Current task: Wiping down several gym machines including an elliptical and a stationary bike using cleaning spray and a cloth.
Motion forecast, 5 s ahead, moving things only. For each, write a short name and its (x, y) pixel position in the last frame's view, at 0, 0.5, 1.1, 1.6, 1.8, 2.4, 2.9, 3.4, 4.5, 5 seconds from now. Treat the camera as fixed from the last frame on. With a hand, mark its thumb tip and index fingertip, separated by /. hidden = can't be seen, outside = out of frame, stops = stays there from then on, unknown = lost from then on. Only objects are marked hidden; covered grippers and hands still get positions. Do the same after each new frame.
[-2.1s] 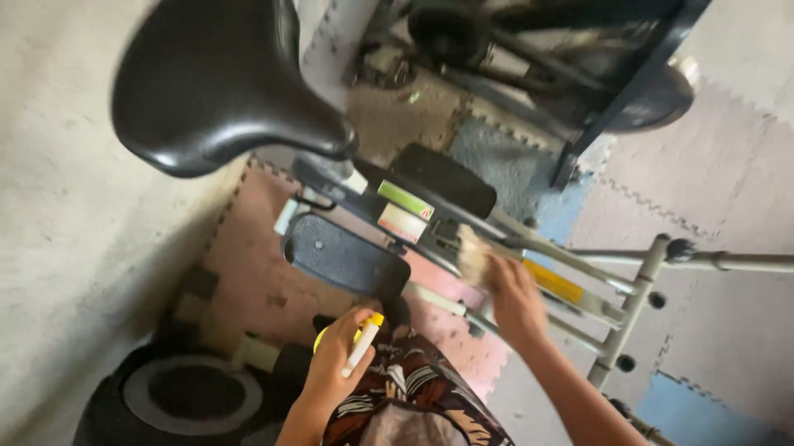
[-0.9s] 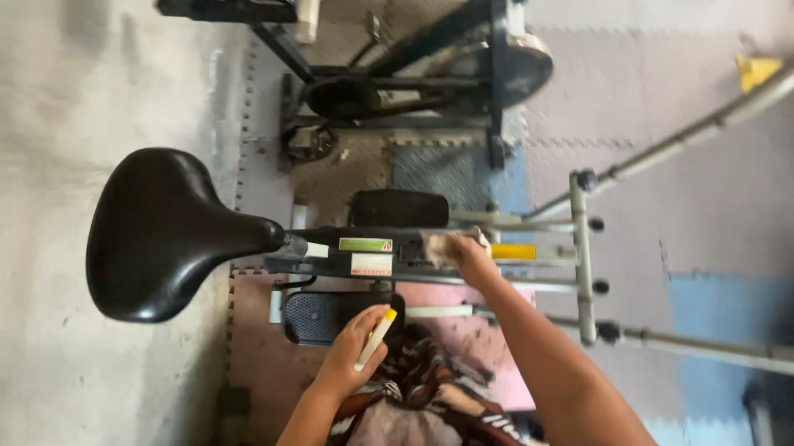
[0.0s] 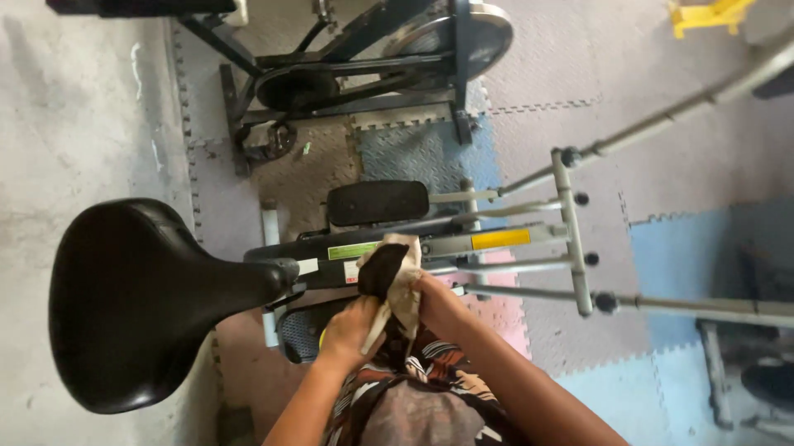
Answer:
yellow spray bottle: (360, 330) (362, 260) (360, 251) (363, 249) (360, 253) (362, 263) (361, 286) (348, 319) (431, 299) (444, 298)
beige cleaning cloth: (392, 282) (359, 232) (428, 226) (364, 231) (427, 219) (374, 223) (462, 227) (437, 231) (504, 227) (441, 242)
left hand: (385, 333)/(376, 306) (376, 252)/(352, 241) (374, 247)/(350, 238) (376, 246)/(353, 238) (372, 247)/(349, 239) (372, 262)/(350, 248) (370, 283)/(362, 265) (357, 321)/(355, 292) (439, 292)/(428, 269) (455, 292)/(439, 271)
right hand: (413, 279)/(399, 274) (375, 239)/(359, 231) (430, 239)/(418, 224) (387, 238)/(378, 224) (433, 229)/(430, 225) (388, 214)/(383, 219) (489, 237)/(478, 228) (447, 258)/(443, 237) (526, 249)/(507, 228) (457, 256)/(435, 235)

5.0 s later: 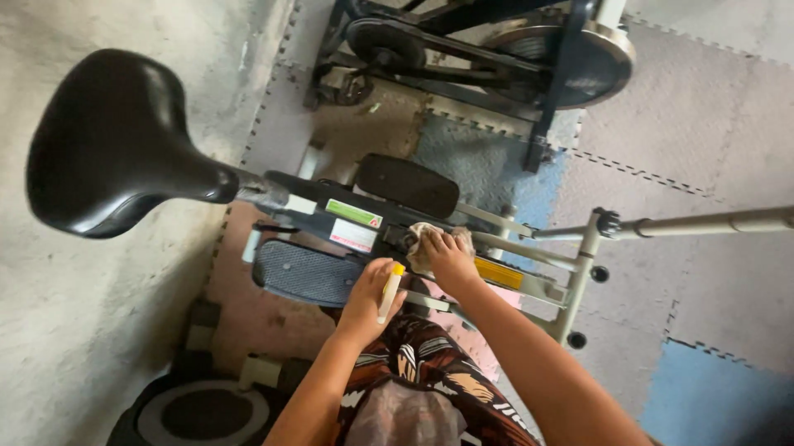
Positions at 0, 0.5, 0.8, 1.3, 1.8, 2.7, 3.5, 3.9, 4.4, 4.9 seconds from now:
yellow spray bottle: (388, 294) (404, 295) (387, 301) (391, 303) (375, 311) (337, 323) (368, 322) (371, 311) (395, 314) (367, 323)
beige cleaning cloth: (432, 247) (486, 268) (443, 250) (511, 277) (445, 250) (457, 286) (467, 295) (468, 290) (520, 318) (410, 301)
left hand: (402, 293)/(396, 266) (416, 298)/(416, 269) (400, 300)/(399, 271) (403, 301)/(401, 274) (389, 312)/(387, 284) (347, 328)/(354, 296) (380, 323)/(382, 295) (382, 310)/(381, 283) (407, 315)/(409, 288) (378, 331)/(390, 305)
right hand: (440, 268)/(429, 237) (486, 290)/(486, 261) (436, 260)/(424, 232) (513, 288)/(515, 260) (445, 277)/(434, 241) (453, 313)/(466, 288) (448, 289)/(452, 274) (449, 293)/(452, 280) (539, 337)/(522, 307) (418, 303)/(413, 295)

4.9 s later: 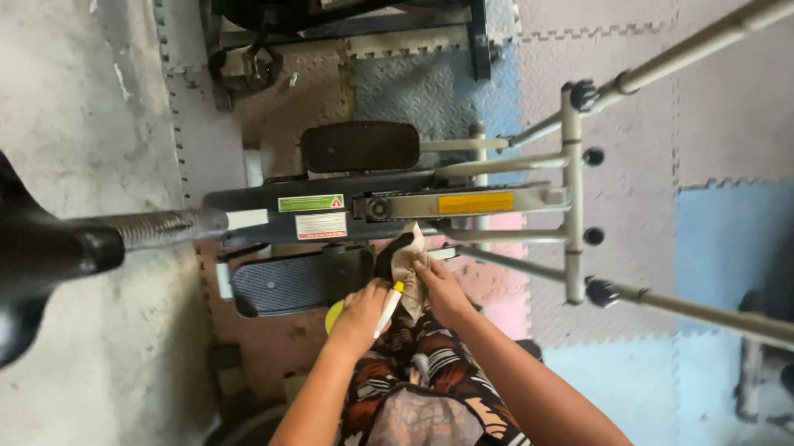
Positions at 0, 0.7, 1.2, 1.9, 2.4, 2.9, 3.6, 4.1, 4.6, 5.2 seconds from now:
yellow spray bottle: (372, 312) (280, 322) (295, 330) (303, 340) outside outside outside (10, 373) (35, 369) (19, 384)
beige cleaning cloth: (407, 270) (425, 238) (414, 244) (299, 261) (247, 229) outside outside outside (31, 299) outside
left hand: (387, 315)/(388, 284) (293, 328)/(293, 296) (305, 327)/(303, 297) (311, 333)/(298, 308) (105, 424)/(66, 403) outside (15, 373)/outside (31, 348)/outside (23, 336)/outside (11, 356)/outside
right hand: (416, 269)/(408, 262) (396, 238)/(404, 227) (382, 239)/(408, 229) (312, 276)/(310, 273) (266, 252)/(251, 240) (27, 289)/outside outside outside (80, 294)/outside outside

